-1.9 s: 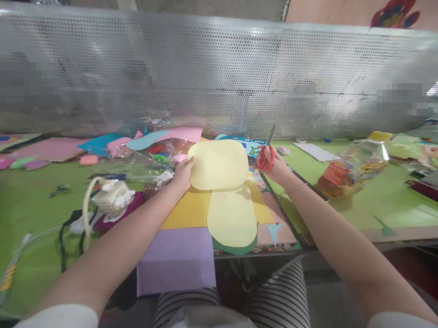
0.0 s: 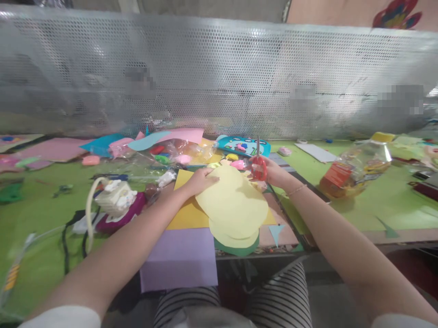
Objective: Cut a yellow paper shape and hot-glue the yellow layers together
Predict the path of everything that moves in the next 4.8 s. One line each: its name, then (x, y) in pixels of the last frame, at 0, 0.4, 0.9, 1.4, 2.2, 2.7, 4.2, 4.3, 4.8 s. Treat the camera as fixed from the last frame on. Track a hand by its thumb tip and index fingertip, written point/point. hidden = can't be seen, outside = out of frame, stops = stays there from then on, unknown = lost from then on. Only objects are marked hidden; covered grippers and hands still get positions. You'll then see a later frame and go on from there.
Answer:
pale yellow rounded paper cutout: (231, 197) (231, 197) (231, 188) (222, 166) (223, 166) (223, 165) (223, 165) (223, 164) (219, 161)
left hand: (220, 180)/(218, 179) (221, 179)/(218, 180) (216, 171)/(217, 169) (211, 165)/(210, 163) (212, 166)/(212, 163) (212, 166)/(212, 163) (213, 165)/(213, 162) (213, 165)/(212, 162) (207, 162)/(207, 160)
right hand: (252, 167)/(252, 162) (248, 177)/(247, 165) (248, 172)/(251, 162) (249, 162)/(251, 160) (249, 163)/(248, 169) (248, 163)/(244, 167) unknown

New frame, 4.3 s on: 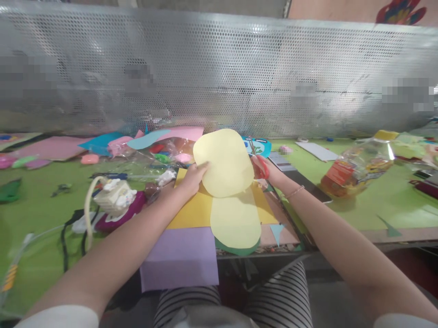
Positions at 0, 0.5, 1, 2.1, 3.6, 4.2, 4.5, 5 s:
red-handled scissors: (259, 163) (259, 164) (259, 165) (259, 175) (259, 170) (259, 164) (255, 167) (263, 158)
pale yellow rounded paper cutout: (223, 163) (219, 160) (226, 169) (223, 194) (224, 192) (222, 161) (222, 159) (227, 154)
left hand: (212, 164)/(212, 161) (207, 161)/(207, 159) (212, 164)/(213, 166) (218, 179)/(216, 182) (218, 179)/(215, 182) (207, 162)/(209, 159) (206, 162)/(208, 156) (211, 170)/(207, 169)
right hand: (252, 156)/(253, 166) (252, 155)/(251, 165) (247, 162)/(250, 162) (250, 177)/(246, 171) (250, 170)/(248, 168) (249, 162)/(253, 162) (246, 171)/(249, 164) (255, 162)/(257, 153)

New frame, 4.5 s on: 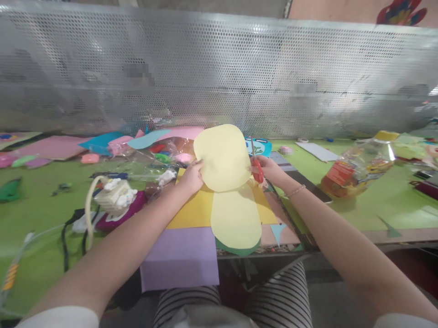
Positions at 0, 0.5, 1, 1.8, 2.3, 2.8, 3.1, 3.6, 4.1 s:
red-handled scissors: (256, 167) (264, 158) (270, 156) (266, 160) (258, 170) (258, 171) (260, 168) (261, 165) (276, 153)
pale yellow rounded paper cutout: (222, 159) (228, 153) (234, 169) (233, 179) (241, 199) (240, 193) (240, 193) (239, 187) (242, 160)
bright yellow paper sheet: (196, 209) (196, 209) (196, 209) (196, 209) (196, 209) (198, 200) (206, 177) (195, 142) (185, 137)
left hand: (207, 161)/(209, 156) (212, 170)/(208, 168) (218, 172)/(218, 171) (205, 164)/(209, 158) (197, 178)/(203, 170) (201, 169)/(202, 171) (196, 158)/(198, 159) (171, 149)/(173, 150) (171, 151)/(166, 147)
right hand: (246, 171)/(250, 164) (255, 162)/(257, 153) (262, 150)/(265, 152) (255, 162)/(258, 157) (252, 176)/(250, 169) (252, 175)/(250, 168) (254, 172)/(252, 165) (254, 170)/(254, 162) (266, 153)/(271, 147)

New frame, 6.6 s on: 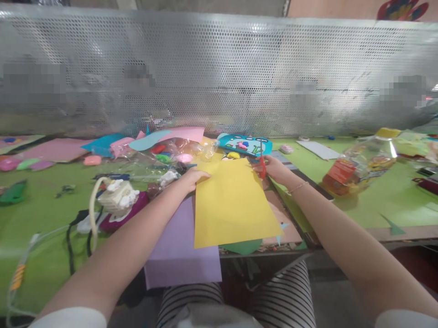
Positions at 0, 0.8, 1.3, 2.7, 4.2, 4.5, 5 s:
red-handled scissors: (263, 164) (268, 155) (271, 151) (262, 164) stops
bright yellow paper sheet: (233, 202) (235, 200) (231, 184) (229, 183) stops
left hand: (213, 178)/(213, 170) (218, 175)/(218, 169) (212, 166)/(209, 162) (210, 165)/(207, 161) stops
right hand: (253, 170)/(257, 161) (258, 160)/(265, 149) (262, 153)/(268, 145) (254, 160)/(254, 165) (255, 160)/(257, 165) stops

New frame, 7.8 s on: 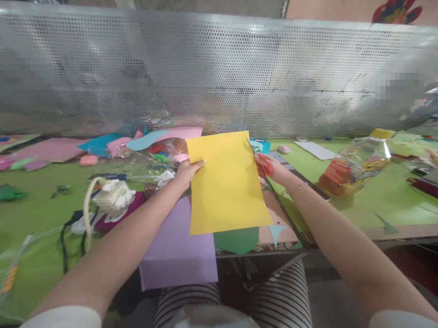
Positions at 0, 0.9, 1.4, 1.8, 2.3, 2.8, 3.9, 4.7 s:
red-handled scissors: (261, 161) (261, 161) (262, 160) (264, 162) (267, 165) stops
bright yellow paper sheet: (225, 183) (224, 184) (223, 187) (221, 190) (219, 194) (218, 198) (215, 202) (215, 200)
left hand: (207, 163)/(205, 160) (207, 163)/(205, 160) (208, 163)/(204, 161) (208, 164)/(205, 162) (210, 167)/(206, 165) (210, 170)/(207, 169) stops
right hand: (255, 156)/(257, 164) (256, 155)/(258, 164) (256, 156)/(259, 163) (257, 159)/(263, 166) (259, 163)/(266, 170) (261, 169)/(261, 172) (260, 172)/(261, 174) (261, 169)/(259, 169)

